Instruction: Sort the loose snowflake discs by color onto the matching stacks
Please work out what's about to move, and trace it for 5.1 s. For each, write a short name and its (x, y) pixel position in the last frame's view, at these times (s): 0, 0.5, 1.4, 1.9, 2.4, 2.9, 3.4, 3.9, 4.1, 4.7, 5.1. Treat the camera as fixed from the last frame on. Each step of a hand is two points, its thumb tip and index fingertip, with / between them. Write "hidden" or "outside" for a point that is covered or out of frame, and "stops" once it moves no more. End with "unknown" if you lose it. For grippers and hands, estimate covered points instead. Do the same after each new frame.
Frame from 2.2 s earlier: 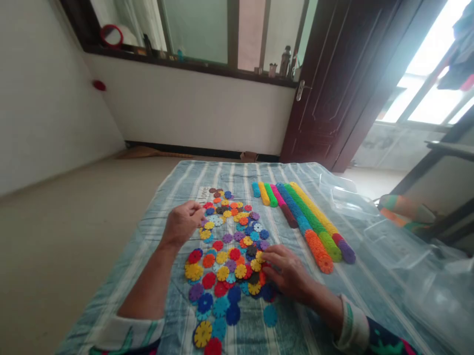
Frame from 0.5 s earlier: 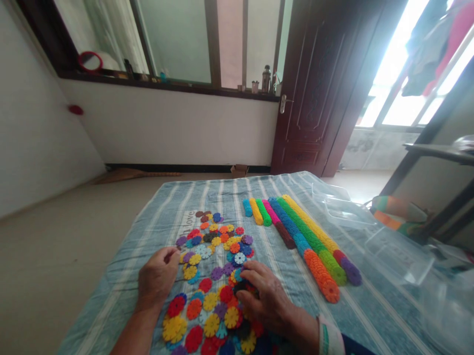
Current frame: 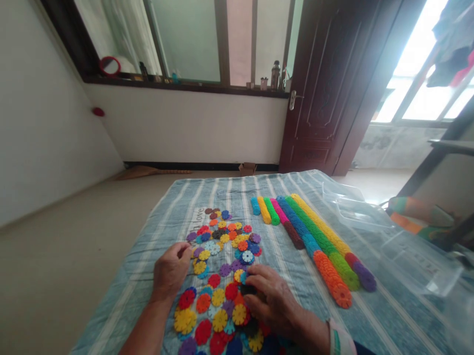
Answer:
brown snowflake disc: (213, 216) (213, 216) (213, 216) (213, 216) (213, 216) (213, 216) (213, 216) (213, 216) (214, 217) (273, 224) (301, 241)
left hand: (191, 248)/(191, 250) (192, 249)/(193, 251) (245, 266)/(247, 246) (253, 275)/(261, 261) (219, 249)/(225, 246) (214, 238)/(221, 235) (207, 236)/(209, 241) (210, 219)/(210, 222) (208, 224)/(210, 223) (269, 227)/(265, 226) (295, 244)/(294, 244)
right hand: (248, 298)/(244, 292) (250, 300)/(244, 297) (266, 262)/(263, 271) (272, 256)/(268, 266) (268, 260)/(265, 272) (265, 262)/(263, 273) (264, 263)/(261, 276) (263, 263)/(260, 276) (262, 263)/(259, 276) (261, 266)/(265, 279) (257, 280)/(273, 290)

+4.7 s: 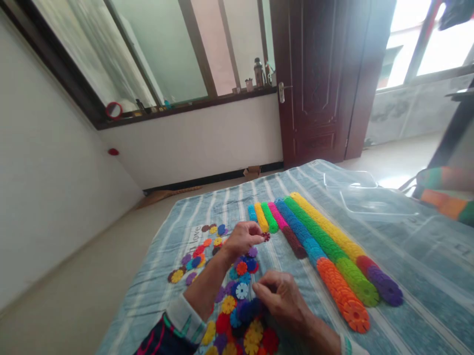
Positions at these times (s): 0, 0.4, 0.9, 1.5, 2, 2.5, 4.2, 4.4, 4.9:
brown snowflake disc: (266, 237) (301, 251) (301, 253) hidden hidden hidden hidden hidden hidden
brown snowflake disc: (205, 228) (205, 228) (205, 228) (206, 230) (216, 231) (303, 254) hidden hidden hidden
brown snowflake disc: (213, 226) (213, 226) (213, 226) (213, 226) (213, 226) (213, 226) (212, 228) (218, 222) (303, 253)
left hand: (263, 239)/(260, 239) (296, 254)/(295, 255) (295, 251)/(294, 251) (202, 236)/(208, 233) (213, 234)/(215, 233) (295, 254)/(297, 254) (215, 228)/(213, 226) (218, 223)/(218, 222) (297, 257)/(299, 256)
right hand: (256, 288)/(262, 304) (252, 306)/(269, 318) (254, 307)/(270, 319) (249, 304)/(268, 321) (249, 303)/(266, 319) (245, 309)/(268, 316) (246, 308)/(267, 316) (246, 309)/(267, 315) (244, 308)/(265, 319)

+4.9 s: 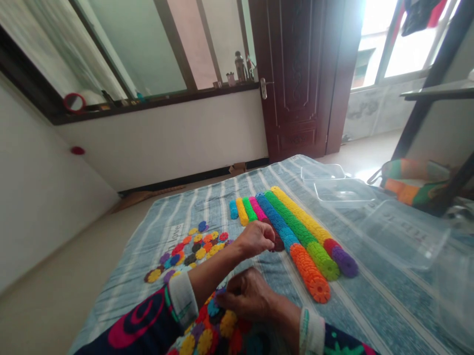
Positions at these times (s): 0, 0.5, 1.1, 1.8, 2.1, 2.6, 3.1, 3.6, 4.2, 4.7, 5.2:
brown snowflake disc: hidden hidden hidden (190, 256) (192, 254) (216, 242) (217, 240) (233, 244) (282, 248) (283, 250) hidden
left hand: (272, 248)/(274, 247) (277, 244)/(280, 245) (218, 253)/(215, 258) (188, 265)/(191, 264) (192, 265)/(195, 263) (209, 254)/(217, 251) (208, 253)/(215, 251) (231, 243)/(230, 243) (277, 247)/(279, 247) (277, 251)/(278, 250) (265, 240)/(264, 243)

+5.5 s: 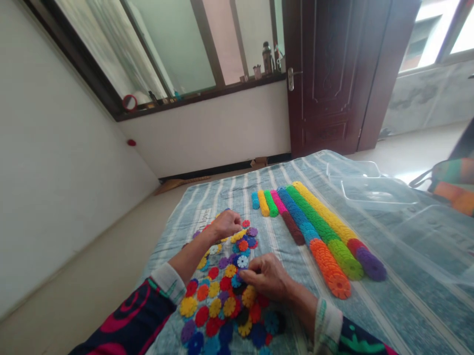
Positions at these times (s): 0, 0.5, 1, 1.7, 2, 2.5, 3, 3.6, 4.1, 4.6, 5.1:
light blue snowflake disc: hidden hidden hidden hidden (234, 248) (230, 224) (254, 203) (256, 203) (255, 208) stops
left hand: (240, 229)/(240, 232) (235, 232)/(236, 235) (232, 233)/(234, 235) (230, 239)/(233, 241) (234, 252)/(232, 254) (231, 232)/(228, 232) (249, 209)/(253, 210) (253, 208)/(254, 208) (246, 220)/(247, 223) (237, 258)/(236, 264) (233, 265)/(233, 268)
right hand: (243, 274)/(261, 281) (244, 274)/(262, 281) (244, 275)/(262, 280) (243, 275)/(263, 282) (243, 275)/(263, 282) (244, 276)/(262, 281) (244, 277)/(261, 282) (244, 277)/(260, 282) (246, 253)/(258, 275) (258, 240)/(263, 261) (258, 240)/(263, 260)

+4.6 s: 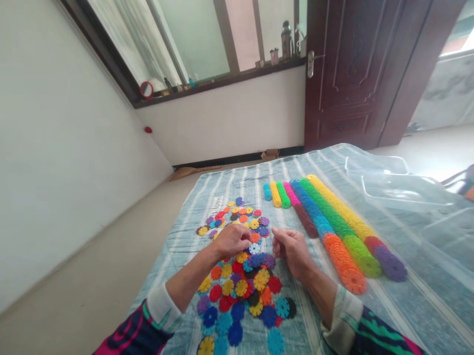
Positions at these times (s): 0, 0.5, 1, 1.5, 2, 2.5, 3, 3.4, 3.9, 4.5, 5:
light blue snowflake disc: (248, 265) (248, 265) (249, 268) (249, 225) (266, 195) (267, 196) (270, 197) (270, 197) (270, 197) (270, 197) hidden
light blue snowflake disc: (282, 308) (282, 308) (282, 308) (282, 308) (282, 308) (282, 308) (282, 308) (282, 308) (284, 305) (259, 210) (268, 196)
left hand: (247, 244)/(247, 249) (243, 249)/(244, 252) (246, 270)/(245, 267) (246, 228)/(245, 229) (261, 197)/(265, 197) (265, 200)/(264, 199) (265, 203)/(264, 204) (260, 265)/(258, 271) (283, 315)/(280, 311) (257, 211)/(258, 214) (264, 198)/(266, 199)

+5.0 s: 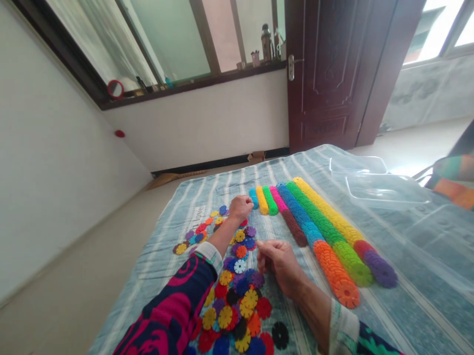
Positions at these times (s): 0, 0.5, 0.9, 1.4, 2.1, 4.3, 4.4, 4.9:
light blue snowflake disc: outside outside outside outside (255, 206) (251, 217) stops
heap of multicolored snowflake discs: (231, 314) (231, 314) (231, 314) (231, 314) (231, 314) (213, 320) (211, 316) (208, 297)
left hand: (251, 205)/(254, 206) (246, 220)/(246, 224) (259, 348)/outside outside (253, 205)/(253, 207) (228, 309)/(234, 284) (241, 306)/(241, 275) (262, 296)/(265, 285)

